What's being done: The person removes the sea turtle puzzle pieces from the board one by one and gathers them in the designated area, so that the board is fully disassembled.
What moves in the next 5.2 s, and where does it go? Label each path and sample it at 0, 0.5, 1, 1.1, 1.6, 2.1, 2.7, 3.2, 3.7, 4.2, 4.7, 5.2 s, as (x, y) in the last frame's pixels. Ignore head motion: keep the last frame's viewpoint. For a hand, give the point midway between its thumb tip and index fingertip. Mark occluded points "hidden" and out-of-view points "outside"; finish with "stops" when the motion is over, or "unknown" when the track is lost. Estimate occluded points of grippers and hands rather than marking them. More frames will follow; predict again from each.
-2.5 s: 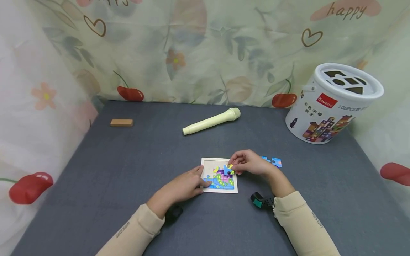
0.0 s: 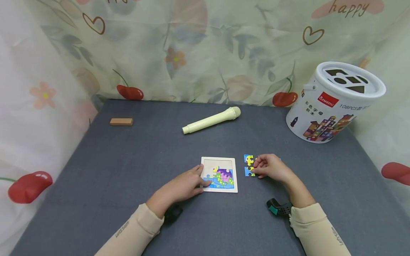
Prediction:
right hand: (251, 168) (252, 169) (252, 169) (252, 169) (251, 169) (251, 171) (251, 170) (249, 168) (224, 165) (217, 169) stops

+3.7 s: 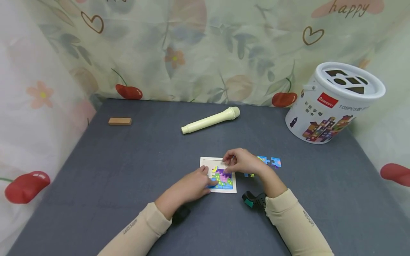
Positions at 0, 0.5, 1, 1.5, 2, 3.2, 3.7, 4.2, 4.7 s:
yellow, green and purple puzzle piece: (218, 174) (217, 173) (218, 173) (218, 172) (220, 172) (257, 173) (264, 173) stops
right hand: (223, 166) (216, 170) (217, 170) (216, 168) (219, 165) (257, 166) (262, 166) stops

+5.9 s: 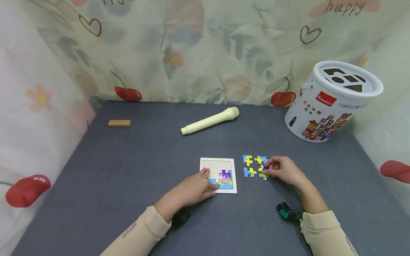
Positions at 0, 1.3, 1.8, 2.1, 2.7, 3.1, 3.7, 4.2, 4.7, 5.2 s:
purple, pink and blue puzzle piece: (226, 174) (226, 174) (225, 174) (226, 174) (225, 174) (226, 174) (225, 174) (226, 171) (242, 169) (261, 170)
left hand: (216, 188) (222, 188) stops
right hand: (262, 168) (224, 171) (224, 171) (225, 170) (224, 169) (225, 170) (225, 170) (226, 166) (241, 165) (259, 165)

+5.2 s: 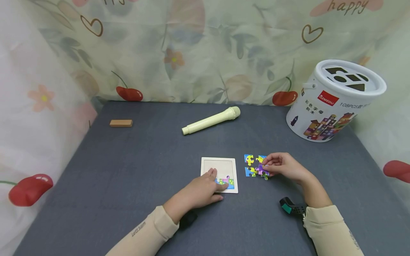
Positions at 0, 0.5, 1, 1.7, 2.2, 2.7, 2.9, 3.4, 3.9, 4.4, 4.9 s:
purple, pink and blue puzzle piece: (263, 170) (276, 172) stops
right hand: (261, 165) (274, 167) (278, 168) (278, 168) (279, 168) (278, 169) (278, 169) (277, 166) (249, 163) (221, 169) (210, 176)

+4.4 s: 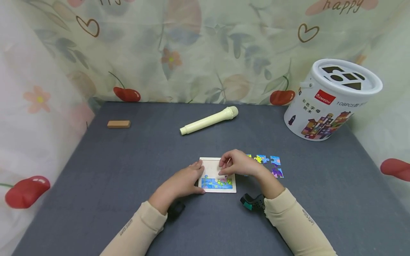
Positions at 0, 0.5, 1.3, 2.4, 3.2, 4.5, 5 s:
blue corner puzzle piece: (206, 183) (206, 183) (206, 182) (213, 180) (242, 180) (251, 184) (251, 184)
right hand: (219, 169) (208, 177) (207, 177) (213, 173) (240, 174) (249, 178) (251, 180)

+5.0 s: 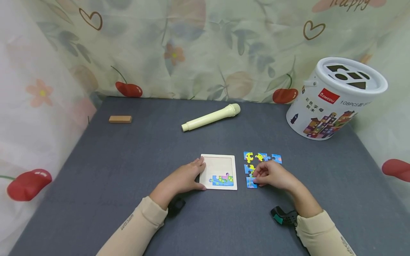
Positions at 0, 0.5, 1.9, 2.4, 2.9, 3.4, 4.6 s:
right hand: (252, 178) (252, 178) (222, 172) (218, 175) (221, 177) stops

